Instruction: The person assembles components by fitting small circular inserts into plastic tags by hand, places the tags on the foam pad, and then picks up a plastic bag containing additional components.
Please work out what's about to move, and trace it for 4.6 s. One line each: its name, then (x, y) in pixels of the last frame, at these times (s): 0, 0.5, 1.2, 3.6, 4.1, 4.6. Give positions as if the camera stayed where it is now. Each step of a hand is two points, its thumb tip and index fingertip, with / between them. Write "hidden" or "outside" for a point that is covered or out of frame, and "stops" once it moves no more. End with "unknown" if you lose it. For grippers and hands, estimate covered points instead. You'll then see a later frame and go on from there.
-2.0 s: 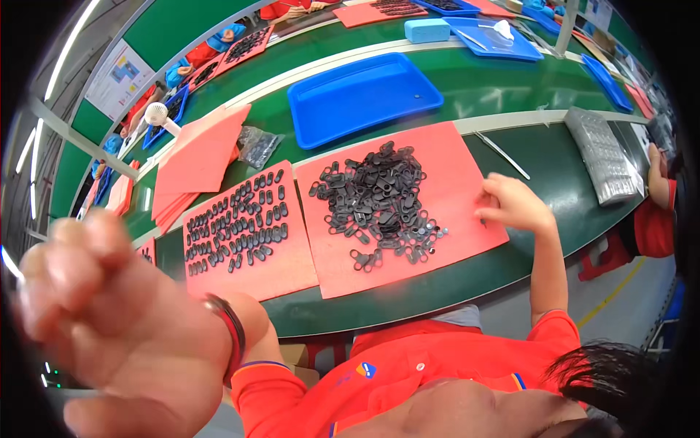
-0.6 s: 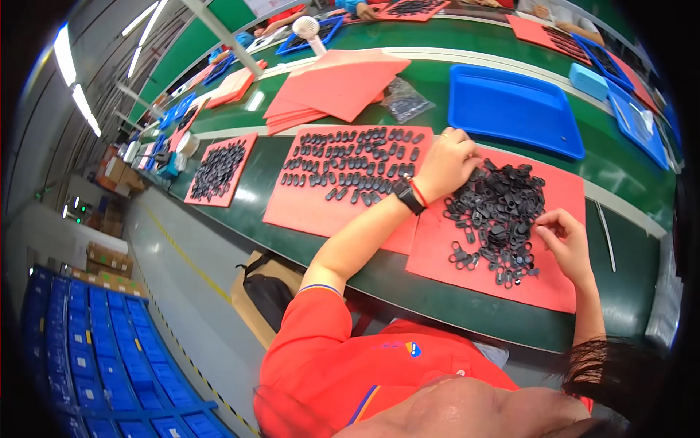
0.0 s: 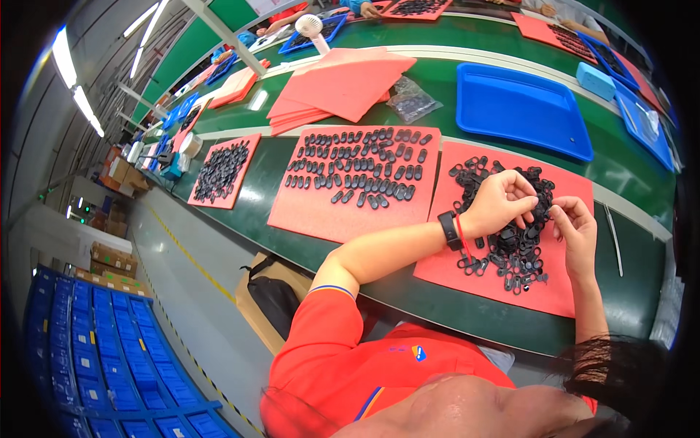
black oval plastic tag: (540, 201) (541, 219) (536, 223) (526, 219) stops
small circular insert: (550, 208) (546, 221) (538, 222) (531, 220) stops
left hand: (535, 199)/(534, 193) (534, 220)/(534, 214) (529, 228)/(534, 218) unknown
right hand: (555, 208)/(555, 205) (550, 226)/(552, 221) (542, 226)/(548, 224) (538, 223)/(540, 230) (536, 223)/(540, 231) (535, 226)/(536, 224)

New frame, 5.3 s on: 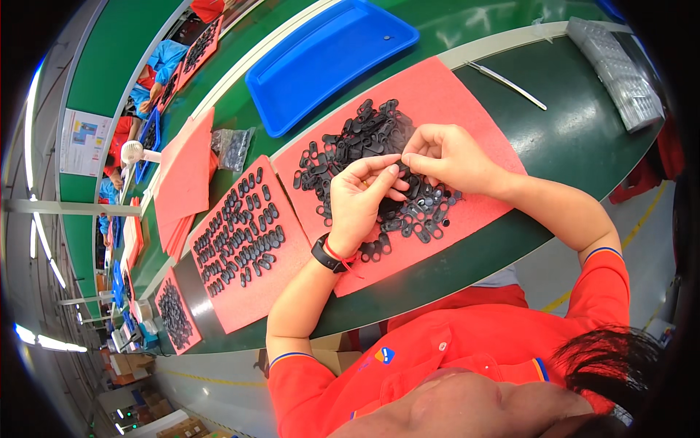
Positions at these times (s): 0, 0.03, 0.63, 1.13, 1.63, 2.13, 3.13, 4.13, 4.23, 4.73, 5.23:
black oval plastic tag: (399, 163) (399, 163) (402, 166) (402, 169) (402, 173) (402, 174) (399, 168) (224, 259) (225, 275) hidden hidden
left hand: (395, 167)/(397, 156) (395, 167)/(397, 156) (396, 170)/(400, 160) (398, 172)/(402, 162) (398, 174)/(404, 167) (400, 176)/(403, 169) (398, 171)/(401, 164) (241, 246)/(241, 241) (237, 265)/(236, 262) (232, 253)/(229, 248) (363, 174)/(356, 158)
right hand: (408, 158)/(412, 160) (407, 158)/(412, 160) (409, 167)/(413, 165) (410, 171)/(415, 168) (409, 172)/(415, 169) (409, 173)/(416, 170) (406, 167)/(412, 166) (412, 157)/(417, 163) (411, 158)/(416, 164) (406, 163)/(412, 165) (422, 100)/(428, 108)

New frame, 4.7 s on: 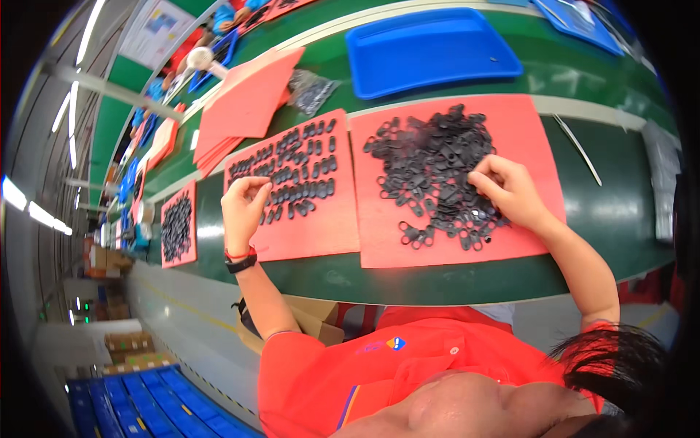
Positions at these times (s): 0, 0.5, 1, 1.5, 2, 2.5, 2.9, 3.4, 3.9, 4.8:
black oval plastic tag: hidden hidden hidden (471, 172) (450, 151) (463, 164) (464, 165) (474, 168) (468, 172) (470, 174)
small circular insert: hidden hidden hidden (481, 207) (485, 170) (468, 166) (472, 171) stops
left hand: (271, 186)/(270, 181) (434, 166)/(435, 149) (460, 184)/(461, 168) (466, 176)/(470, 168) (450, 158)/(461, 145) (459, 161)/(460, 151) (460, 163)/(461, 150) (466, 170)/(467, 152) (465, 172)/(469, 162) (467, 177)/(470, 168)
right hand: (475, 174)/(478, 179) (512, 129)/(513, 138) (494, 222)/(489, 208) (490, 213)/(490, 204) (490, 175)/(488, 171) (482, 175)/(471, 164) (482, 172)/(478, 168) (488, 176)/(485, 167) (485, 174)/(489, 174) (482, 176)/(490, 177)

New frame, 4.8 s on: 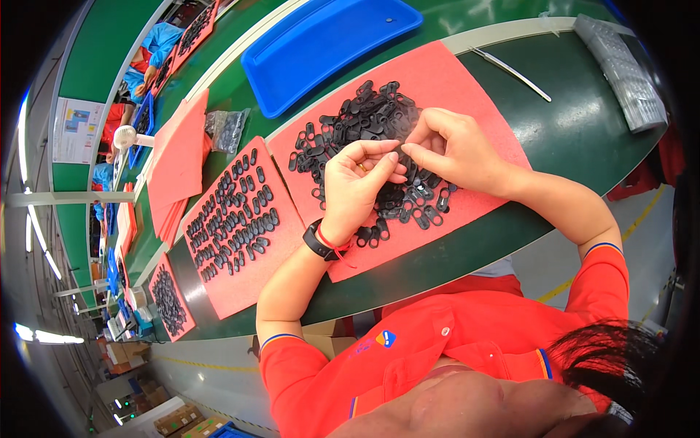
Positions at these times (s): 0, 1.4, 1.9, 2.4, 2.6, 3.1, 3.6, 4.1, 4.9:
black oval plastic tag: (398, 150) (404, 164) (403, 165) (403, 162) (404, 160) (377, 147) (271, 244) (287, 229) (287, 229)
left hand: (395, 154)/(397, 143) (400, 167)/(404, 159) (399, 167)/(403, 160) (400, 165)/(403, 158) (400, 161)/(402, 153) (371, 149)/(376, 140) (272, 231)/(271, 227) (287, 211)/(281, 203) (389, 175)/(382, 161)
right hand: (411, 147)/(420, 145) (411, 164)/(418, 161) (412, 164)/(419, 162) (410, 165)/(418, 161) (409, 160)/(414, 159) (413, 134)/(412, 143) (409, 137)/(406, 145) (405, 147)/(404, 147) (427, 176)/(428, 166)

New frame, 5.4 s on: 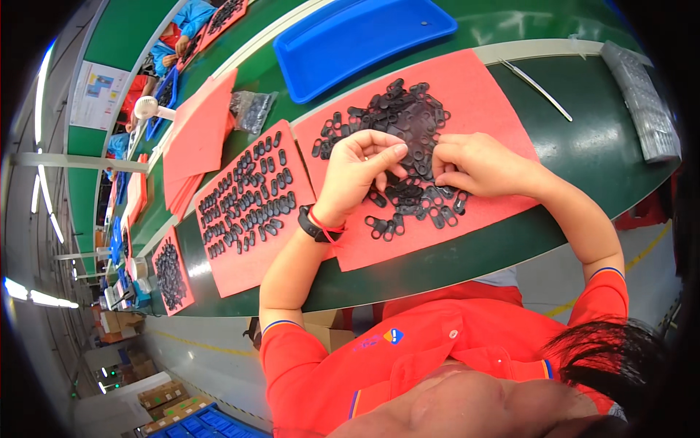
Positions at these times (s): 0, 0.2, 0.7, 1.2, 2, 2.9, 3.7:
black oval plastic tag: (402, 148) (395, 140) (401, 141) (406, 146) (414, 148) (416, 154) (416, 159)
small circular insert: (435, 181) (436, 175) (429, 147) (430, 139) (424, 144) (422, 150) (420, 156)
left hand: (400, 147)/(398, 145) (392, 140)/(393, 137) (401, 149)/(403, 129) (406, 156)/(408, 129) (405, 153)/(408, 140) (413, 156)/(415, 144) (413, 161)/(416, 153)
right hand: (444, 180)/(447, 172) (445, 174)/(447, 165) (443, 146)/(431, 145) (441, 137)/(436, 137) (432, 148)/(426, 140) (432, 149)/(439, 148) (429, 156)/(441, 153)

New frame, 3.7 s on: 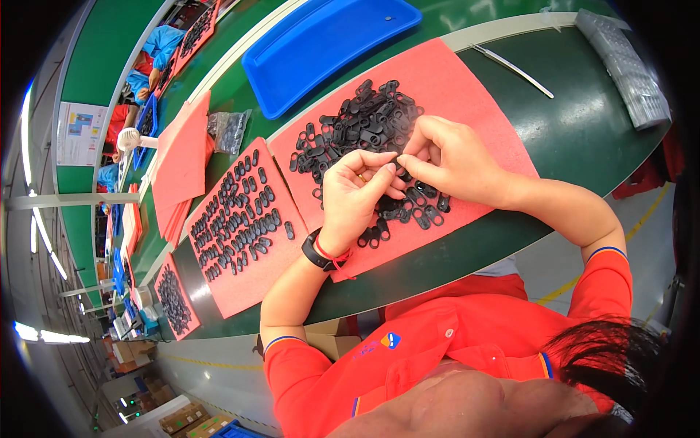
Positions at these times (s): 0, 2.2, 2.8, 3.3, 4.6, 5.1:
black oval plastic tag: (395, 162) (408, 170) (409, 167) (400, 165) hidden (259, 267)
left hand: (392, 164)/(395, 155) (383, 171)/(389, 162) (387, 171)/(391, 161) (392, 169)/(397, 160) (302, 205)/(301, 193) (275, 230)/(267, 224)
right hand: (408, 157)/(419, 153) (396, 174)/(408, 166) (397, 175)/(408, 167) (404, 164)/(409, 167) (409, 152)/(408, 158) (407, 156)/(406, 159)

